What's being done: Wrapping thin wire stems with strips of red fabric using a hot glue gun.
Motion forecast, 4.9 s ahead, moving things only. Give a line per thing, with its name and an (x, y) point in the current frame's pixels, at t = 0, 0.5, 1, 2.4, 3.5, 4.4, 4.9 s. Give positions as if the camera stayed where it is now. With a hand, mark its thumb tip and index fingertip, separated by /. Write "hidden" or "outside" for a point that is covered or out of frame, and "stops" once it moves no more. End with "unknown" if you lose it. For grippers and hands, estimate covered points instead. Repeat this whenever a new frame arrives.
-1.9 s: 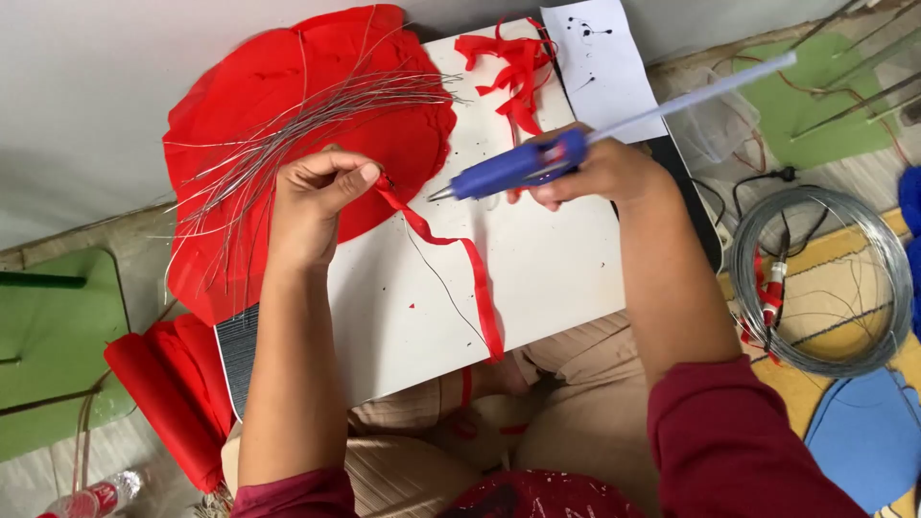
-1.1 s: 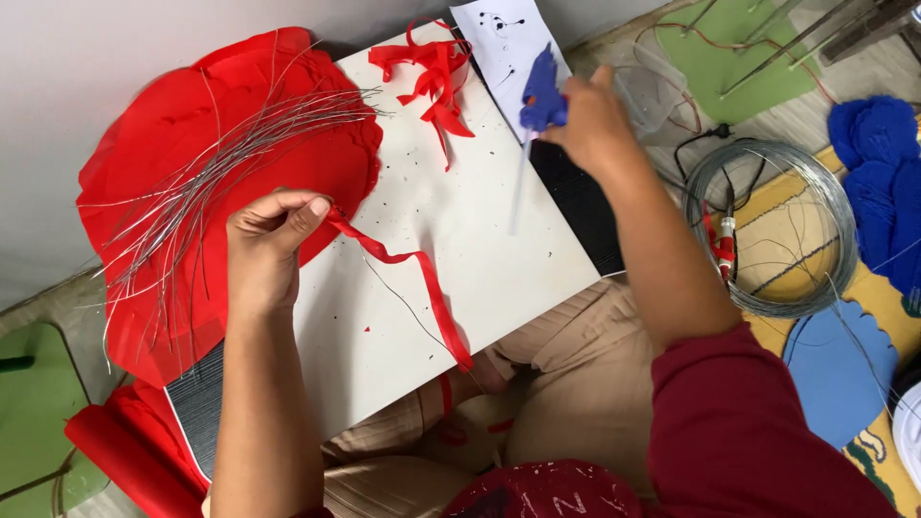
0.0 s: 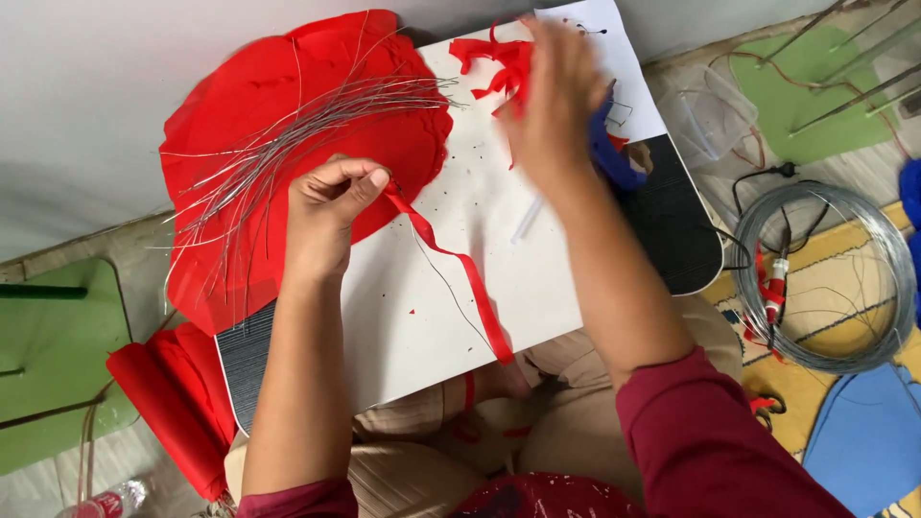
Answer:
long red fabric strip: (469, 268) (475, 292) (466, 283) (481, 293) (478, 283) (494, 294) (496, 291)
thin wire stem: (443, 281) (447, 285) (443, 280) (488, 261) (460, 267) (486, 270) (491, 256)
left hand: (393, 174)/(388, 170) (381, 167)/(374, 167) (383, 168)/(378, 169) (400, 195)/(404, 200) (388, 183)/(389, 192) (398, 186)/(392, 186) (408, 198)/(407, 194)
right hand: (504, 106)/(531, 24) (387, 211)/(407, 187) (389, 197)/(411, 180) (421, 188)/(428, 192) (416, 219)/(417, 218) (426, 200)/(428, 207) (425, 187)/(428, 191)

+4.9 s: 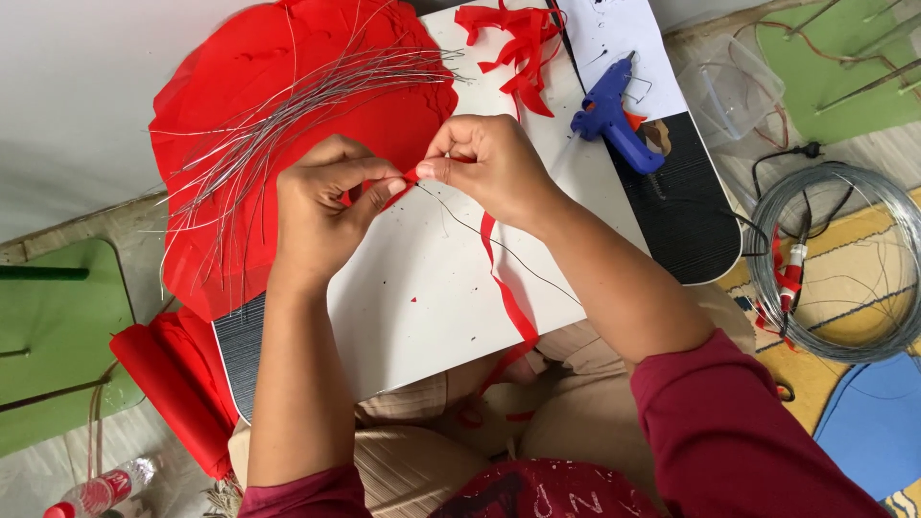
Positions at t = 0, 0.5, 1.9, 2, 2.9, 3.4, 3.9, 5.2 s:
long red fabric strip: (498, 279) (496, 278) (484, 273) (481, 275) (494, 271) (498, 271) (475, 293) (474, 293)
thin wire stem: (492, 242) (490, 249) (527, 268) (530, 266) (461, 269) (460, 275) (402, 170) (402, 173)
left hand: (404, 179)/(403, 175) (406, 172)/(408, 178) (383, 176)/(382, 169) (384, 177)/(382, 169) (405, 176)/(401, 185) (404, 194)/(405, 196) (387, 157)/(382, 155) (375, 160)/(373, 156)
right hand: (423, 167)/(426, 172) (423, 175)/(425, 178) (412, 192)/(411, 189) (397, 214)/(402, 170) (412, 208)/(420, 210) (411, 217)/(417, 223) (374, 214)/(418, 210) (413, 175)/(419, 189)

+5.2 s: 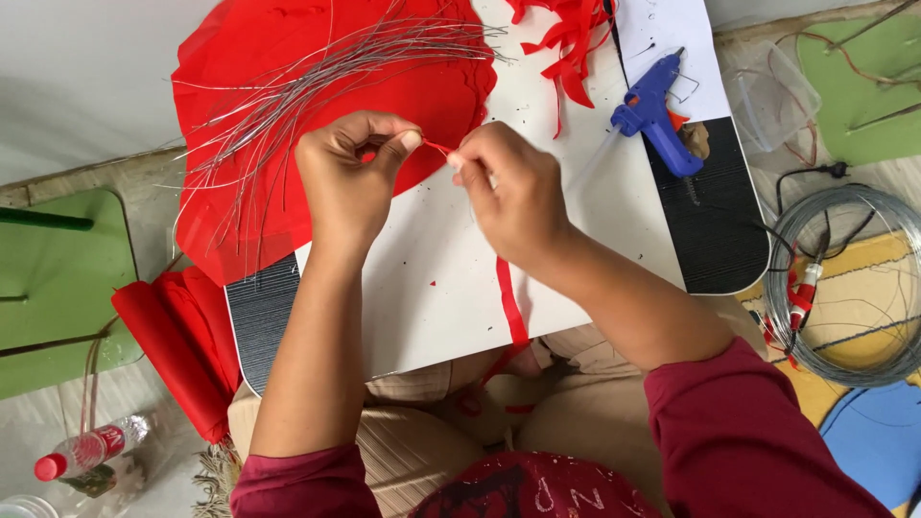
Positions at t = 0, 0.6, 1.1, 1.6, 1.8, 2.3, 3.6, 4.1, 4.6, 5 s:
long red fabric strip: (505, 282) (509, 273) (513, 296) (487, 269) (485, 259) (501, 257) (496, 271) (494, 266) (512, 264) (519, 266)
thin wire stem: (443, 150) (469, 181) (432, 168) (531, 251) (521, 238) (446, 148) (442, 154) (560, 280) (503, 253) (514, 252)
left hand: (414, 133)/(414, 129) (450, 146)/(441, 150) (420, 125)/(415, 133) (433, 145)/(420, 120) (432, 143)/(423, 101) (437, 144)/(423, 122) (410, 152)/(413, 151) (433, 158)/(436, 151) (447, 146)/(452, 158) (452, 158)/(452, 162)
right hand: (456, 152)/(461, 168) (467, 133)/(485, 147) (454, 174)/(460, 206) (444, 157)/(446, 170) (444, 154)/(452, 167) (455, 151)/(451, 159) (452, 134)/(437, 149) (456, 144)/(460, 155) (460, 156)/(466, 158) (454, 174)/(456, 183)

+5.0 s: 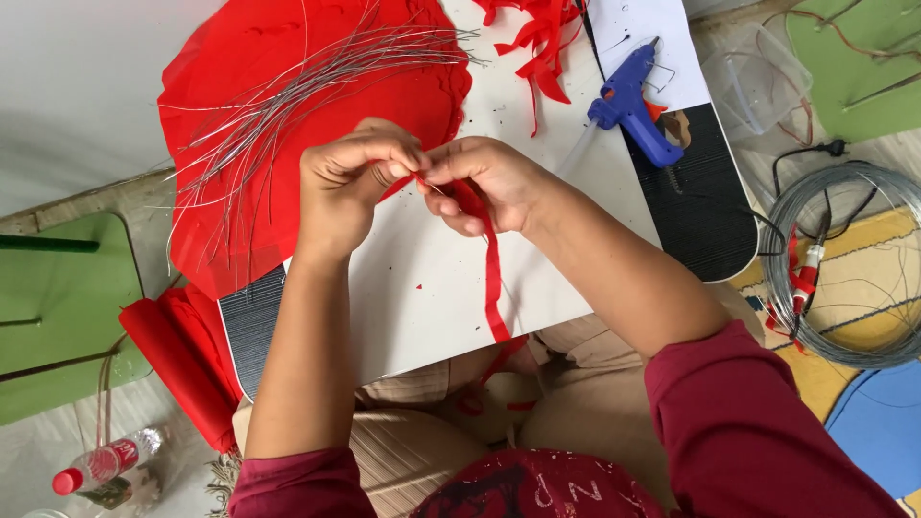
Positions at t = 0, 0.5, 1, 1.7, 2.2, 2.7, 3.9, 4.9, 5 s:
long red fabric strip: (492, 265) (451, 249) (479, 262) (438, 239) (455, 263) (474, 285) (511, 278) (441, 269) (443, 274)
thin wire stem: (486, 252) (420, 200) (403, 157) (375, 141) (412, 153) (419, 155) (474, 248) (417, 255) (410, 258)
left hand: (417, 163)/(417, 167) (324, 121)/(319, 118) (303, 113)/(308, 112) (214, 105)/(219, 107) (373, 122)/(375, 122) (376, 125)/(377, 124) (379, 186)/(380, 194) (382, 137)/(381, 150) (369, 146)/(375, 158)
right hand: (424, 178)/(427, 187) (466, 186)/(459, 197) (452, 187)/(426, 170) (664, 362)/(615, 332) (438, 151)/(429, 116) (427, 158)/(418, 134) (400, 202)/(405, 216) (399, 164)/(405, 184) (399, 175)/(404, 200)

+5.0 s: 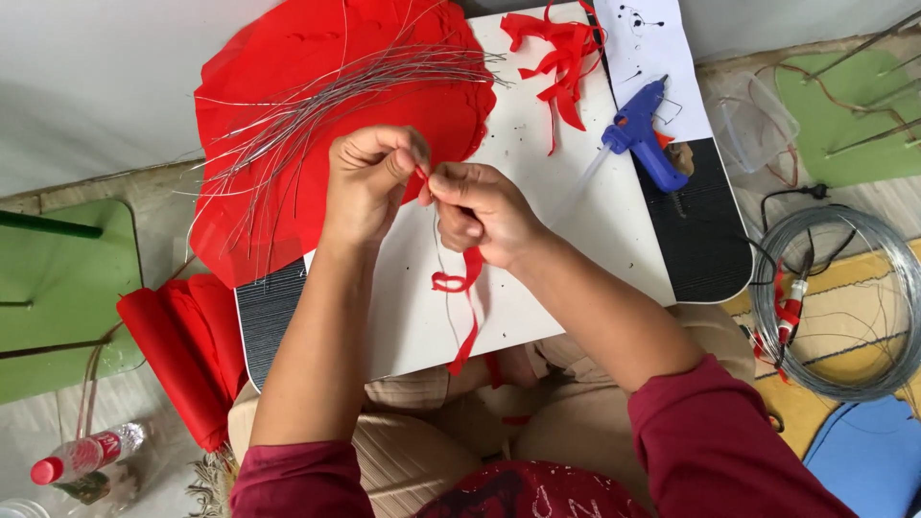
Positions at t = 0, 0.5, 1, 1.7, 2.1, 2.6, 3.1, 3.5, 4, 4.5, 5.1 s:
long red fabric strip: (469, 273) (465, 268) (501, 287) (480, 273) (482, 276) (473, 272) (466, 278) (482, 273) (469, 278) stops
thin wire stem: (439, 256) (463, 240) (480, 273) (476, 258) (477, 257) (468, 251) (457, 259) (482, 269) (458, 261) (458, 262) (463, 256)
left hand: (414, 147)/(415, 160) (393, 130)/(432, 110) (445, 137)/(438, 180) (428, 154)/(432, 173) (427, 158)/(438, 173) (436, 152)/(430, 165) (423, 150)/(424, 157) (446, 149)/(434, 160) (420, 157)/(428, 168) (433, 153)/(427, 160) (411, 128)/(429, 115)
right hand: (434, 178)/(437, 201) (457, 177)/(463, 193) (457, 169)/(457, 191) (437, 174)/(444, 190) (440, 176)/(443, 192) (440, 182)/(438, 197) (434, 185)/(435, 199) (451, 175)/(447, 188) (430, 183)/(434, 201) (438, 175)/(436, 191) (443, 173)/(449, 191)

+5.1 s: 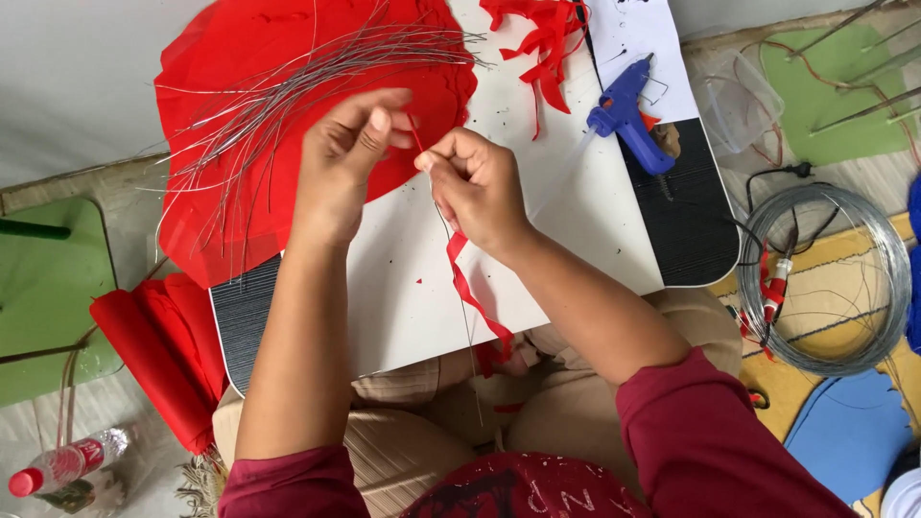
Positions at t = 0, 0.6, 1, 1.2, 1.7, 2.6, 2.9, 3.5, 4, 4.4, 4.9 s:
left hand: (390, 113)/(408, 98) (380, 115)/(380, 125) (376, 114)/(397, 124) (396, 109)/(403, 115) (407, 140)/(409, 154) (431, 136)/(433, 140) (394, 114)/(399, 120) (354, 128)/(365, 152) (433, 130)/(424, 137) (408, 128)/(413, 136) (428, 135)/(421, 144)
right hand: (426, 160)/(433, 180) (407, 166)/(396, 183) (416, 174)/(415, 189) (431, 161)/(426, 180) (424, 160)/(417, 178) (434, 153)/(433, 170) (414, 168)/(435, 191) (400, 190)/(399, 208) (435, 158)/(436, 177) (414, 153)/(413, 174) (417, 158)/(418, 180)

